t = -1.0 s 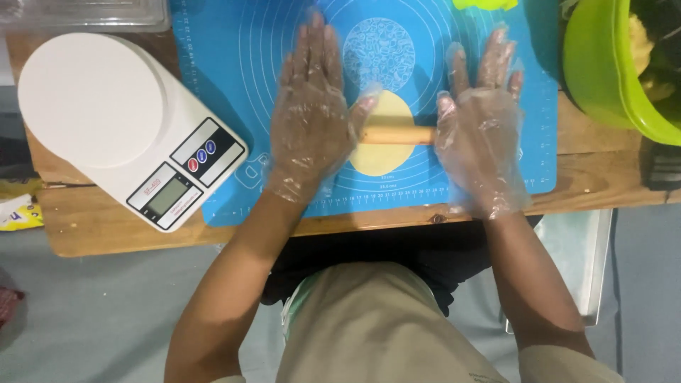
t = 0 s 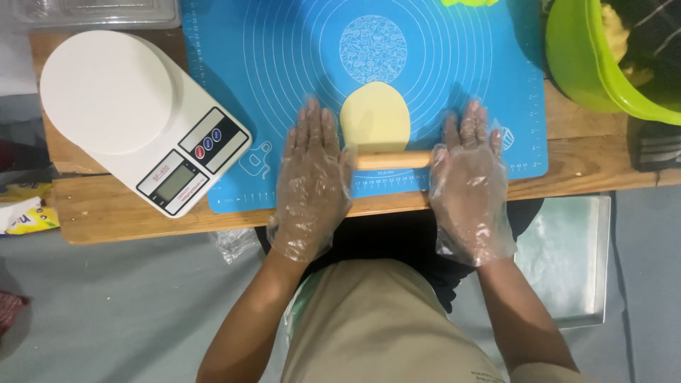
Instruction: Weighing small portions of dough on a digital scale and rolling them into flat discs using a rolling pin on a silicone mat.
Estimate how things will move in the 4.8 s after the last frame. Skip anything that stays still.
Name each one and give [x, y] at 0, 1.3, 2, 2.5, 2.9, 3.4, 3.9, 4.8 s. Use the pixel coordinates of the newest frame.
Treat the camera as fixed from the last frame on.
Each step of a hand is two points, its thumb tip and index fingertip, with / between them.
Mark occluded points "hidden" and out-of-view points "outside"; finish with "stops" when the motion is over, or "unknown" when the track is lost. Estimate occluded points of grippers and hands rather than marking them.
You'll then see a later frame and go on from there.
wooden rolling pin: [392, 161] [397, 103] [398, 102] [399, 94] [399, 77] [398, 113] [403, 149] [517, 90]
left hand: [353, 150]/[326, 110] [365, 45]/outside [363, 48]/[329, 0] [367, 31]/outside [345, 10]/outside [363, 70]/[333, 13] [369, 156]/[347, 111] [402, 85]/[400, 93]
right hand: [440, 147]/[452, 113] [450, 42]/outside [459, 45]/outside [452, 29]/outside outside [438, 77]/[476, 15] [441, 148]/[446, 104] [545, 135]/[556, 114]

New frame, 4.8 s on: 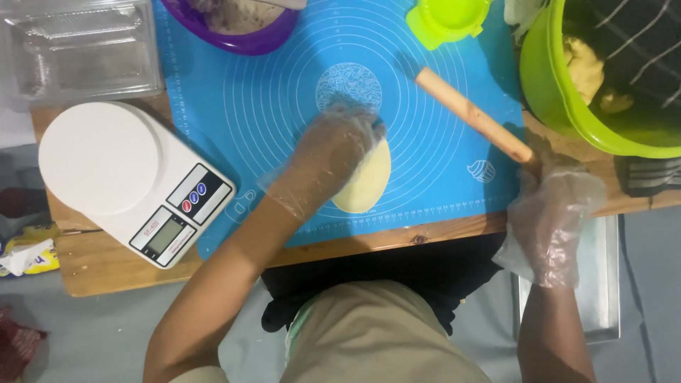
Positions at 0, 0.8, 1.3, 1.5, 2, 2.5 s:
wooden rolling pin: [492, 129] [465, 121] [465, 121] [465, 121] [465, 121] [460, 119]
flat dough disc: [361, 170] [359, 178] [361, 212] [367, 186] [370, 159] [370, 157]
left hand: [376, 133]/[376, 137] [353, 144]/[359, 155] [335, 189]/[343, 192] [340, 176]/[351, 169] [331, 152]/[342, 138] [357, 221]/[342, 205]
right hand: [525, 169]/[535, 148] [402, 197]/[430, 146] [370, 218]/[370, 209] [389, 186]/[383, 175] [417, 138]/[434, 130] [473, 140]/[474, 117]

